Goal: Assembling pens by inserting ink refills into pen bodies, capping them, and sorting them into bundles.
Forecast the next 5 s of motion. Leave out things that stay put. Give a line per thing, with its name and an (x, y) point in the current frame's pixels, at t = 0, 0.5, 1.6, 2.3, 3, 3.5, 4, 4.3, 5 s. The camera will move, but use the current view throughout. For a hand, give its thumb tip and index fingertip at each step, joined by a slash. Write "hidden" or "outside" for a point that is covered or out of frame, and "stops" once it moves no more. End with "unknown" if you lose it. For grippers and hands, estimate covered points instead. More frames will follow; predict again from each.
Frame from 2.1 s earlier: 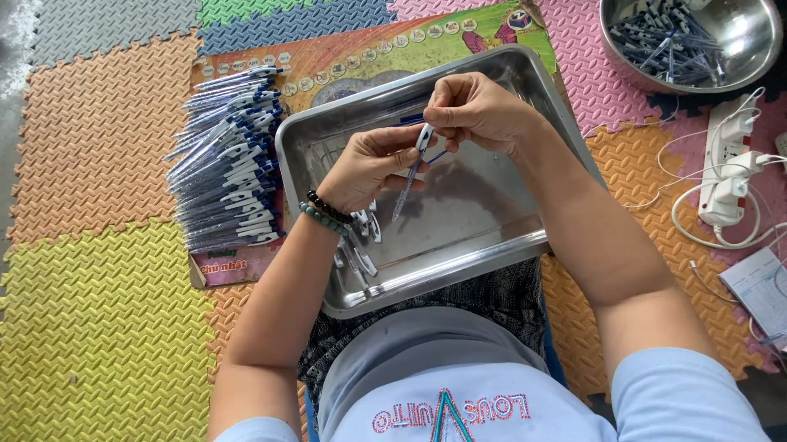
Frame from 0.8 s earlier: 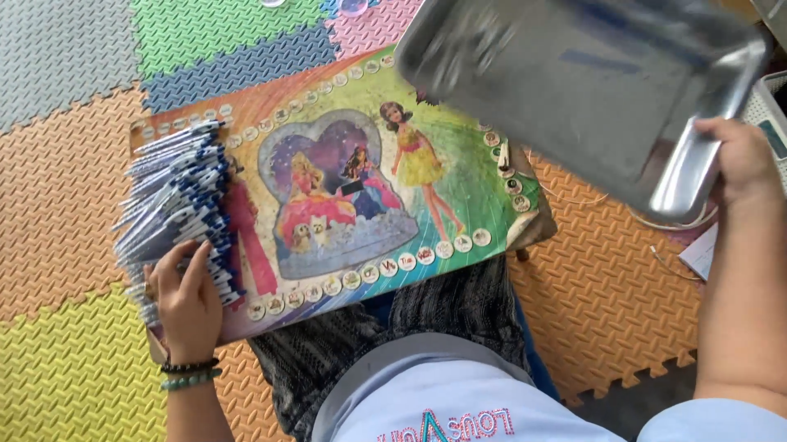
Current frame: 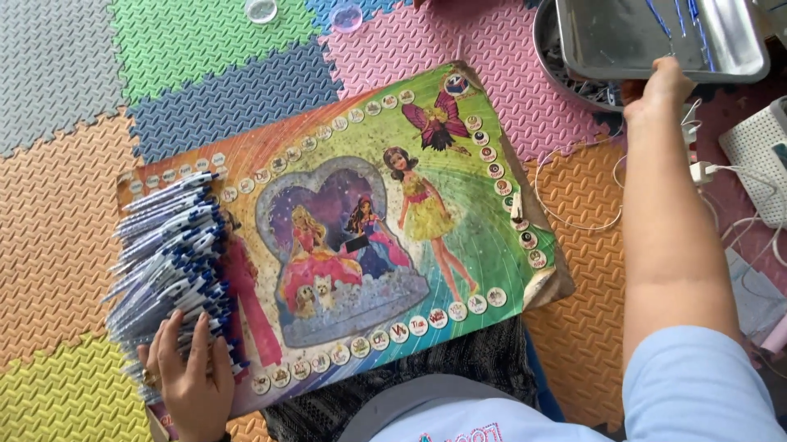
rectangular steel tray: (662, 27) (671, 26) (665, 29) (658, 31) (652, 33) (666, 28) (661, 11) (626, 1) (628, 5)
right hand: (654, 69)/(665, 62) (663, 65)/(664, 59) (655, 65)/(656, 62) (648, 64)/(652, 66) (646, 73)/(645, 74) (659, 65)/(661, 62) (653, 43)/(655, 37) (622, 2)/outside (625, 19)/(626, 15)

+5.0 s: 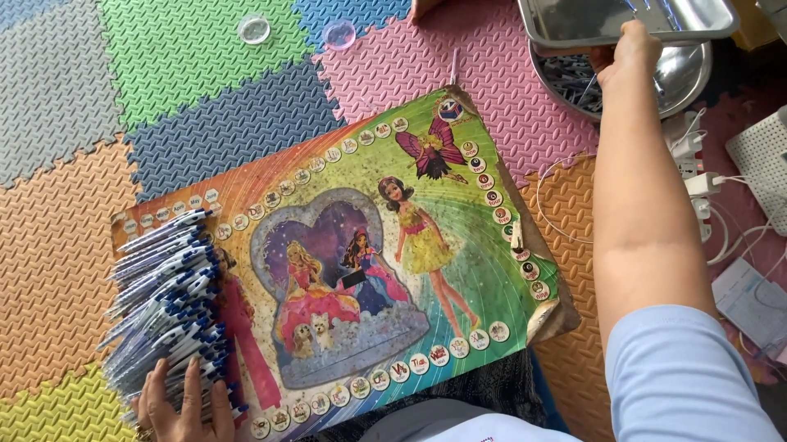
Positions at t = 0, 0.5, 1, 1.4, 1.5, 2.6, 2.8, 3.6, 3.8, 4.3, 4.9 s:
rectangular steel tray: (625, 16) (635, 18) (643, 19) (646, 20) (646, 21) (576, 112) (470, 186) (390, 323) stops
left hand: (221, 382)/(199, 362) (221, 382)/(199, 363) (220, 383)/(198, 364) (221, 383)/(198, 365) (221, 384)/(199, 366) (187, 409)/(183, 393) (169, 427)/(172, 428) (268, 432)/(240, 395) (222, 425)/(199, 401) (309, 407)/(324, 410) (351, 354)/(351, 336)
right hand: (622, 32)/(623, 27) (631, 35)/(631, 32) (635, 36)/(634, 30) (637, 40)/(637, 33) (637, 41)/(637, 34) (696, 141)/(695, 153) (619, 194)/(603, 200) (491, 232)/(508, 230) (477, 218)/(477, 203) (437, 384)/(423, 369) (347, 290)/(339, 284)

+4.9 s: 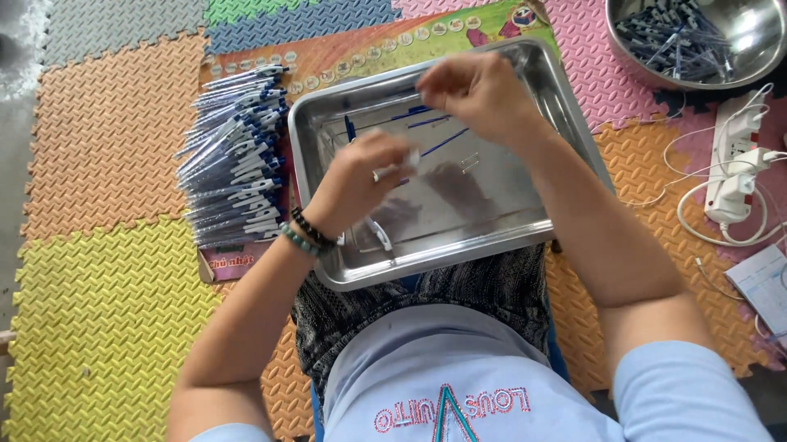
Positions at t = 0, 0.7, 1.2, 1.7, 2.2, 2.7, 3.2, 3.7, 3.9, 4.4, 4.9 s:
clear pen with white clip: (396, 167) (405, 154) (400, 152) (399, 153) (412, 168) (406, 161) (392, 146) (398, 153) (404, 154) (410, 161) (412, 163)
thin blue ink refill: (444, 142) (444, 142) (444, 142) (438, 110) (432, 76) (406, 163) hidden hidden hidden hidden hidden
blue pen plunger cap: (390, 186) (390, 186) (390, 186) (390, 186) (390, 186) (390, 186) (390, 179) (412, 109) (421, 123) (423, 95) (420, 102)
left hand: (410, 173)/(415, 152) (404, 142)/(408, 118) (398, 136)/(402, 113) (393, 130)/(396, 106) (412, 148)/(421, 128) (400, 138)/(408, 113) (381, 119)/(378, 86) (393, 129)/(393, 100) (401, 133)/(403, 104) (410, 143)/(415, 122) (414, 148)/(421, 128)
right hand: (425, 101)/(420, 93) (408, 109)/(414, 100) (442, 108)/(441, 101) (438, 125)/(437, 120) (435, 66)/(445, 27) (412, 96)/(402, 103) (396, 170)/(397, 167) (421, 114)/(420, 103) (424, 134)/(413, 124) (423, 88)/(414, 64) (413, 101)/(419, 86)

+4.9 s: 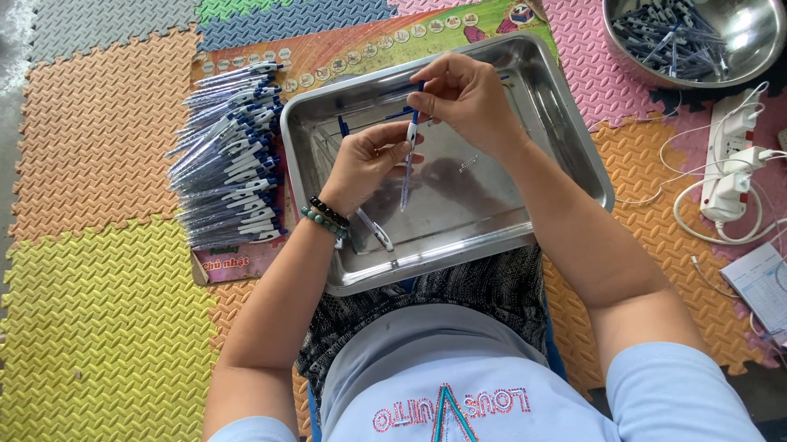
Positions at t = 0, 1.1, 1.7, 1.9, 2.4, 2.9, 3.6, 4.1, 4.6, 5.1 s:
clear pen with white clip: (408, 163) (407, 168) (406, 167) (377, 144) hidden hidden hidden hidden hidden hidden
clear pen with white clip: (371, 222) (371, 222) (371, 222) (371, 222) (371, 222) (371, 222) (405, 173) (407, 181) stops
blue pen plunger cap: (417, 102) (413, 118) (411, 118) hidden hidden hidden hidden hidden hidden hidden
left hand: (411, 148)/(418, 128) (406, 146)/(414, 126) (406, 143)/(417, 127) (384, 146)/(388, 117) (244, 175)/(247, 166) (283, 176)/(291, 171) (403, 173)/(410, 150) (410, 171)/(413, 150) (410, 169)/(411, 150) (407, 161)/(408, 142)
right hand: (409, 100)/(415, 85) (414, 114)/(406, 115) (414, 110)/(405, 112) (419, 106)/(411, 101) (416, 129)/(413, 125) (440, 142)/(438, 138) (450, 134)/(456, 127) (412, 115)/(410, 105) (405, 127)/(406, 118) (399, 135)/(401, 131)

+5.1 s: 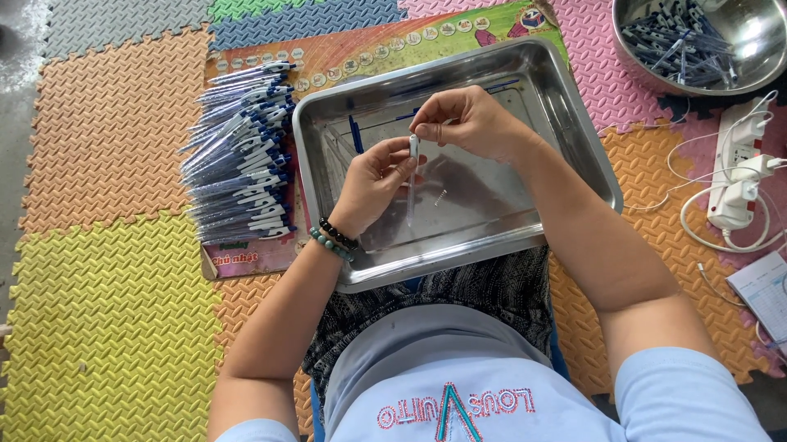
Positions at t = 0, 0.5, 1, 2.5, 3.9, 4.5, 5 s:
clear pen with white clip: (412, 179) (403, 174) (394, 170) (398, 171) (401, 170) (412, 177) (413, 174)
thin blue ink refill: hidden (422, 124) hidden (398, 175) hidden hidden hidden
left hand: (418, 160)/(419, 141) (406, 153)/(400, 117) (395, 146)/(398, 125) (401, 146)/(403, 124) (408, 151)/(412, 125) (420, 163)/(428, 137) (416, 160)/(425, 132)
right hand: (411, 134)/(413, 130) (430, 130)/(430, 121) (426, 116)/(431, 117) (408, 118)/(397, 115) (431, 116)/(432, 110) (426, 112)/(429, 102) (424, 112)/(422, 103)

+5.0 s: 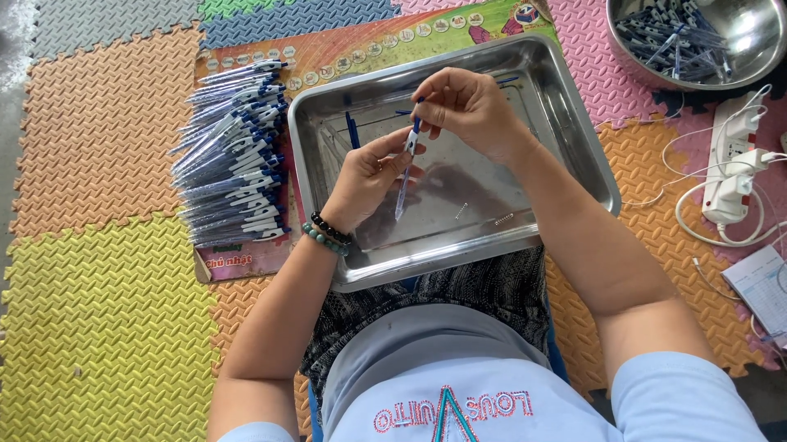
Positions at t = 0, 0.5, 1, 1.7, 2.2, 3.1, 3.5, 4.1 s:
clear pen with white clip: (406, 173) (403, 170) (405, 167) (405, 169) (402, 164) (224, 116) hidden hidden
left hand: (409, 159)/(418, 130) (411, 169)/(415, 128) (413, 179)/(415, 120) (410, 176)/(415, 128) (417, 168)/(414, 134) (222, 117)/(229, 105) (222, 113)/(229, 104) (350, 167)/(372, 169)
right hand: (416, 110)/(414, 102) (421, 110)/(414, 110) (419, 116)/(418, 115) (418, 120)/(420, 123) (423, 113)/(426, 116) (451, 73)/(446, 103) (442, 82)/(440, 107) (472, 223)/(463, 215)

